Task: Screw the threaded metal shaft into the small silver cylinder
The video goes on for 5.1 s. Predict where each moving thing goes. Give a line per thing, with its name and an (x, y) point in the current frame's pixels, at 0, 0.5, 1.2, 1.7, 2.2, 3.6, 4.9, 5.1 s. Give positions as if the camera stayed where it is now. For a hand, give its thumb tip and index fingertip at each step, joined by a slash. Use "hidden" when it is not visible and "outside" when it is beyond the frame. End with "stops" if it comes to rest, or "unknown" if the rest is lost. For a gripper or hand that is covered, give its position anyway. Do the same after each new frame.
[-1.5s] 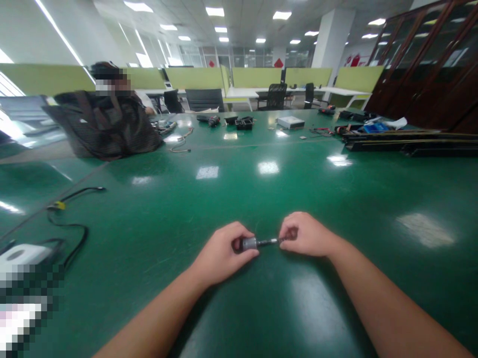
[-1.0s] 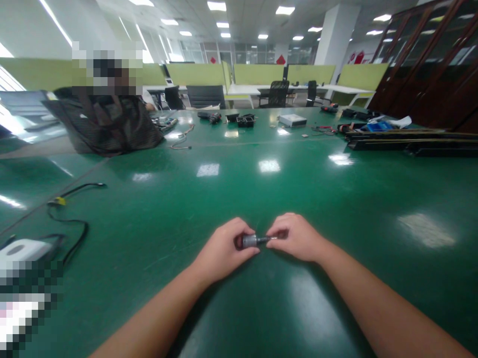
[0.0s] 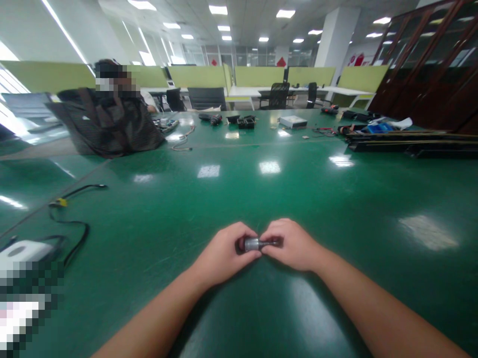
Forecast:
right hand: (263, 250)/(260, 247) (266, 251)/(262, 248) (268, 251)/(268, 247) (269, 251)/(271, 248) (282, 248)/(283, 247) (263, 250)/(260, 247) (271, 250)/(270, 248) (272, 250)/(271, 247)

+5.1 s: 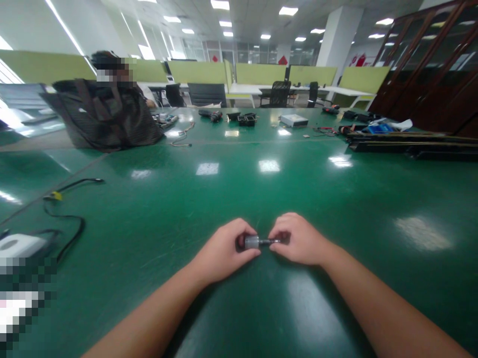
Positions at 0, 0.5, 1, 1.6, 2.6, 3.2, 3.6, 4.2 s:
right hand: (272, 247)/(271, 245) (288, 239)/(286, 237) (267, 246)/(265, 237) (262, 247)/(260, 242) (284, 242)/(281, 241) (264, 249)/(261, 243) (266, 250)/(263, 244) (269, 250)/(268, 245)

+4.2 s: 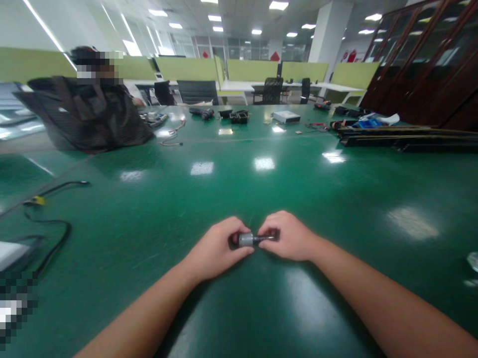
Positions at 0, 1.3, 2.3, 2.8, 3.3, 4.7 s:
right hand: (262, 245)/(260, 241) (271, 242)/(272, 239) (259, 246)/(255, 240) (260, 246)/(259, 242) (265, 244)/(264, 241) (258, 247)/(255, 242)

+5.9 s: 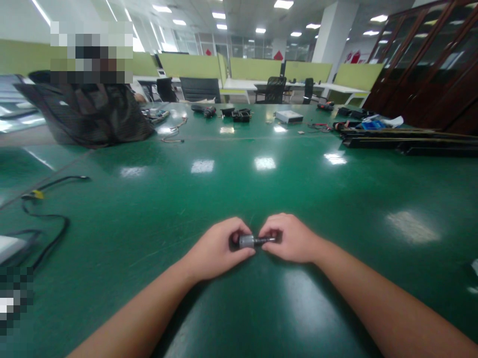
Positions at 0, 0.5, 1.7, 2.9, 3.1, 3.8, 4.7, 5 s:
right hand: (266, 247)/(262, 243) (270, 246)/(269, 242) (261, 247)/(257, 243) (262, 247)/(260, 243) (265, 247)/(263, 242) (279, 240)/(278, 239) (259, 248)/(256, 243) (258, 247)/(255, 243)

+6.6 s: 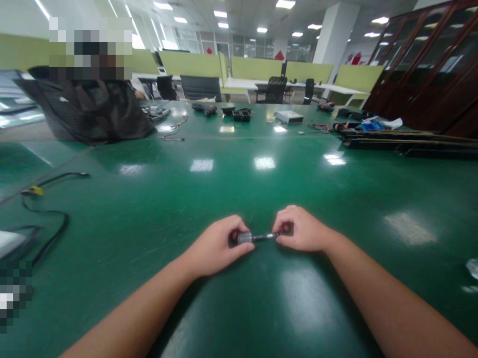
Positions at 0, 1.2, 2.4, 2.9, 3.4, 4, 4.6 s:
right hand: (280, 239)/(277, 238) (259, 246)/(254, 240) (267, 244)/(262, 241) (283, 236)/(279, 235) (256, 244)/(254, 239) (256, 246)/(253, 241) (259, 244)/(257, 242)

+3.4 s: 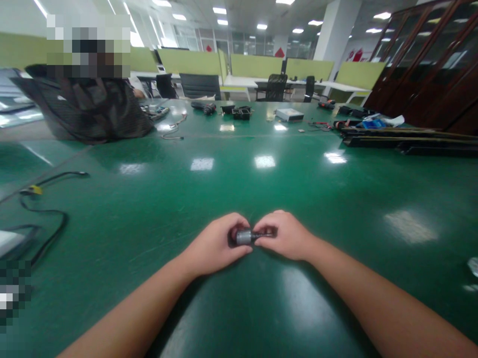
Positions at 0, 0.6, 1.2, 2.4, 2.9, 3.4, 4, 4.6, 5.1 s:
right hand: (256, 243)/(253, 238) (255, 245)/(252, 240) (258, 243)/(256, 241) (276, 238)/(275, 237) (263, 241)/(261, 236) (263, 241)/(255, 235) (258, 243)/(253, 238) (258, 242)/(254, 241) (260, 242)/(256, 240)

